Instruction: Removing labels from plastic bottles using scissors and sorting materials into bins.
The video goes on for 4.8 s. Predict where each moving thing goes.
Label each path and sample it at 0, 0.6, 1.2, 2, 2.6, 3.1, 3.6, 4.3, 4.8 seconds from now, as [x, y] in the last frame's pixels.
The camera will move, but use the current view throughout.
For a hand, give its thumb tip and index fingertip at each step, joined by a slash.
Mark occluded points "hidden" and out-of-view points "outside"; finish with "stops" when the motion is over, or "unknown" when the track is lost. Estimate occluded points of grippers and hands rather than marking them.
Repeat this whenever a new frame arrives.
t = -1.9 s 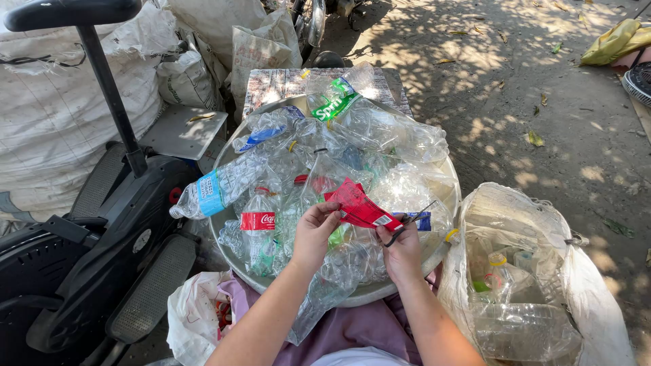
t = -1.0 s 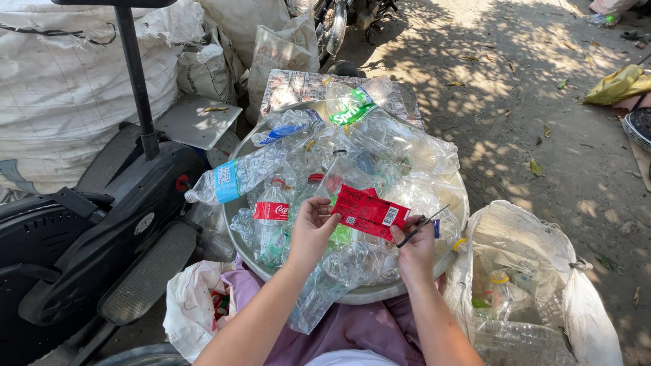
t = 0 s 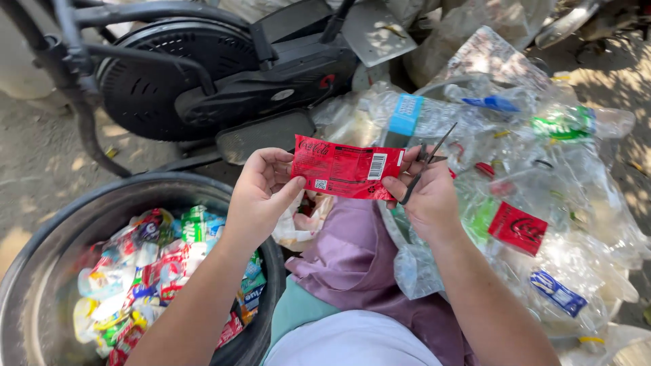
black-handled scissors: [424, 165] [278, 220] [258, 271] [285, 249] [641, 264] [560, 270] [572, 276] [543, 271] [554, 275]
red label strip with barcode: [348, 169] [234, 252] [231, 285] hidden hidden hidden hidden hidden hidden
red label piece with black Coca-Cola logo: [518, 228] [518, 228] [518, 228] [518, 228] [518, 228] [518, 228] [576, 251] [589, 259] [590, 259]
large clear bottle with black neck ring: [488, 224] [488, 224] [488, 224] [488, 224] [488, 224] [507, 242] [530, 249] [538, 255] [538, 254]
left hand: [304, 179]/[291, 157] [214, 271]/[202, 264] [222, 308]/[215, 310] [196, 276]/[199, 271] [359, 184]/[364, 167] [514, 252]/[499, 211] [538, 245]/[540, 232] [554, 258]/[551, 245] [547, 254]/[544, 242]
right hand: [386, 178]/[408, 156] [268, 240]/[280, 218] [261, 289]/[264, 264] [275, 276]/[283, 247] [591, 264]/[599, 256] [537, 269]/[564, 273] [544, 271]/[576, 276] [547, 276]/[573, 276] [560, 276]/[580, 278]

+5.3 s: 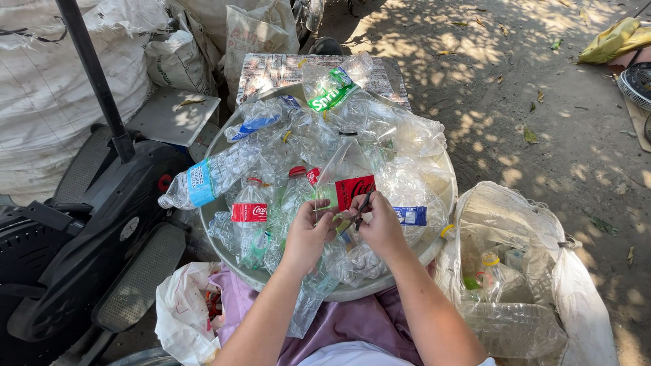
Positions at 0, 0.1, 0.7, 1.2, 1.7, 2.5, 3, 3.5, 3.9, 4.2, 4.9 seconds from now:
black-handled scissors: [357, 212] [362, 211] [369, 209] [342, 218] [372, 203] [401, 191] [401, 192] [409, 187] [405, 185] [381, 195] [366, 206]
red label piece with black Coca-Cola logo: [355, 191] [354, 190] [343, 197] [344, 195] [349, 191] [356, 194] [359, 198] [379, 197] [374, 199] [356, 207] [330, 212]
large clear bottle with black neck ring: [332, 211] [331, 212] [323, 215] [323, 215] [327, 218] [311, 220] [311, 221] [310, 226] [313, 223] [302, 239] [302, 239]
left hand: [330, 213]/[330, 201] [330, 213]/[330, 201] [321, 217]/[318, 207] [322, 217]/[320, 207] [321, 217]/[321, 205] [304, 217]/[303, 206] [300, 216]/[301, 208] [296, 211]/[293, 203] [308, 212]/[269, 196] [345, 227]/[324, 200] [297, 221]/[304, 216]
right hand: [351, 213]/[360, 209] [353, 211]/[363, 206] [342, 225]/[367, 204] [343, 221]/[351, 209] [355, 202]/[371, 197] [375, 190]/[395, 188] [376, 195]/[396, 192] [383, 190]/[397, 193] [378, 193]/[400, 190] [363, 204]/[382, 192] [340, 219]/[360, 201]

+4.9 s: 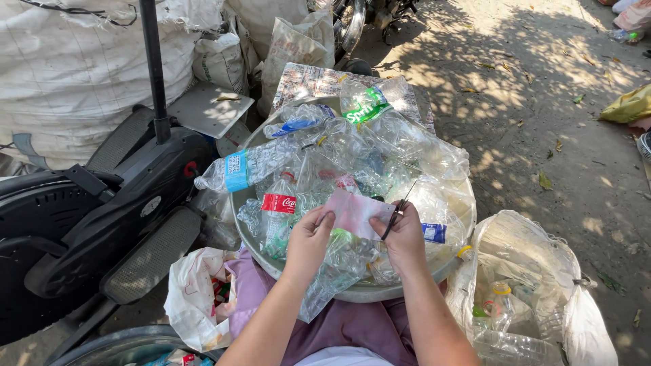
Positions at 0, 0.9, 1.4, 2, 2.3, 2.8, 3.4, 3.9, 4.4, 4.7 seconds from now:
black-handled scissors: [397, 212] [283, 194] [129, 320] outside outside [317, 228] [486, 247] [480, 252] [412, 265] [407, 268]
red label piece with black Coca-Cola logo: [358, 215] [226, 231] outside outside hidden hidden hidden hidden hidden hidden
large clear bottle with black neck ring: [331, 229] [331, 229] [331, 229] [331, 229] [331, 229] [331, 229] [331, 229] [331, 229] [316, 230] [320, 226]
small clear bottle with blue neck ring: hidden hidden hidden hidden hidden hidden hidden hidden [351, 261] [368, 259]
left hand: [331, 216]/[337, 212] [147, 285]/[159, 276] outside outside outside outside/[70, 357] [302, 259]/[290, 228] [339, 325]/[339, 261] [302, 329]/[320, 297] [311, 304]/[315, 271]
right hand: [370, 221]/[391, 207] [256, 224]/[276, 200] [119, 354]/[128, 317] outside outside [319, 242]/[302, 224] [451, 260]/[450, 250] [444, 263]/[455, 254] [389, 283]/[397, 262] [386, 284]/[398, 266]

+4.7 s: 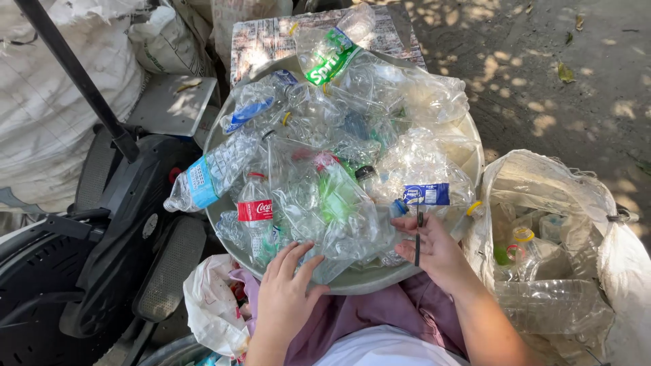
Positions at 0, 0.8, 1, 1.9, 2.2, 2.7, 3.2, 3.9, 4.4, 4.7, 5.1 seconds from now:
black-handled scissors: [418, 229] [401, 220] [390, 209] [391, 194] [420, 184] [472, 204] outside [601, 248] [646, 282] [624, 289] [562, 274]
large clear bottle with black neck ring: [320, 203] [327, 188] [320, 189] [300, 177] [293, 170] [364, 155] [563, 295] [521, 226] [569, 257] stops
small clear bottle with blue neck ring: [374, 229] [385, 210] [379, 204] [362, 211] [381, 190] [418, 216] [620, 364] [553, 269] [506, 223] stops
white woven sack: [557, 259] [557, 259] [557, 259] [557, 259] [557, 259] [557, 259] [557, 259] [557, 259] [557, 259] [557, 259] [545, 254]
left hand: [326, 289]/[321, 257] [341, 266]/[333, 220] [354, 265]/[329, 218] [307, 219]/[309, 205] [306, 226]/[305, 213] [373, 248]/[380, 235] outside [532, 275]/[515, 253] [533, 279]/[548, 224] [543, 290]/[568, 276] [501, 299]/[533, 272]
right hand: [399, 250]/[408, 229] [380, 235]/[395, 218] [363, 227]/[382, 208] [366, 207]/[393, 193] [391, 194]/[420, 177] [434, 214]/[466, 181] [612, 335]/[615, 299] [564, 252]/[581, 248] [585, 269]/[620, 271] [574, 278]/[614, 269] [545, 283]/[572, 267]

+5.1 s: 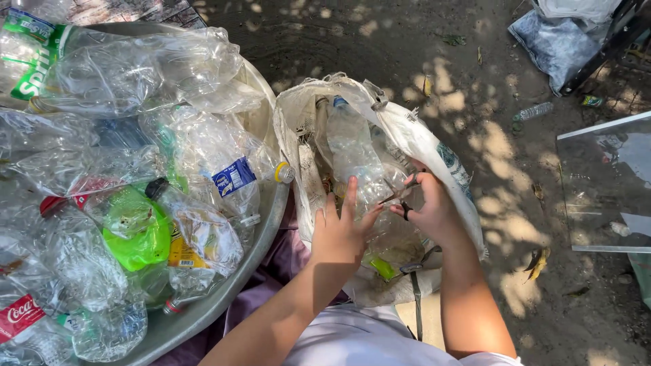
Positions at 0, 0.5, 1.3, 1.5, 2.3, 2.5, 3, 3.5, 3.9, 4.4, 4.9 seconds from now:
black-handled scissors: [402, 195] [451, 174] [437, 199] [357, 213] [281, 174] [277, 164] [258, 184] [205, 241] [208, 288] [187, 304] [194, 291]
crushed clear bottle with navy label: [222, 163] [222, 163] [222, 163] [222, 163] [222, 163] [229, 172] [198, 172] [151, 238] [113, 258] [98, 270] [92, 272]
white woven sack: [378, 188] [392, 199] [407, 195] stops
left hand: [366, 245]/[380, 207] [335, 276]/[337, 240] [268, 238]/[259, 213] [209, 251]/[192, 239] [155, 292]/[132, 273] [171, 300]/[144, 278] [172, 308]/[142, 294] [193, 297]/[149, 268] [173, 296]/[109, 284] [168, 299]/[89, 299] [164, 298]/[87, 304]
right hand: [393, 211]/[406, 185] [449, 192]/[464, 168] [418, 235]/[391, 207] [351, 239]/[351, 218] [268, 197]/[273, 177] [269, 188]/[291, 159] [238, 202]/[250, 182] [196, 261]/[201, 238] [204, 331]/[212, 308] [184, 335]/[228, 320] [196, 320]/[227, 314]

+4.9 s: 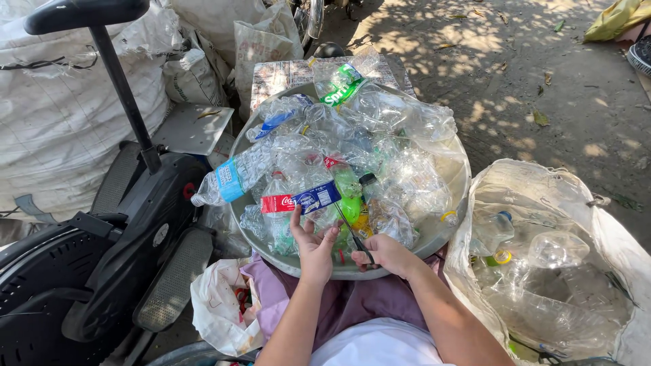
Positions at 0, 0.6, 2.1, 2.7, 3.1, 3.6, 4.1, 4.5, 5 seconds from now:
crushed clear bottle with navy label: [312, 188] [315, 187] [327, 189] stops
left hand: [336, 229]/[294, 206] [339, 230]/[299, 206] [349, 234]/[316, 210] stops

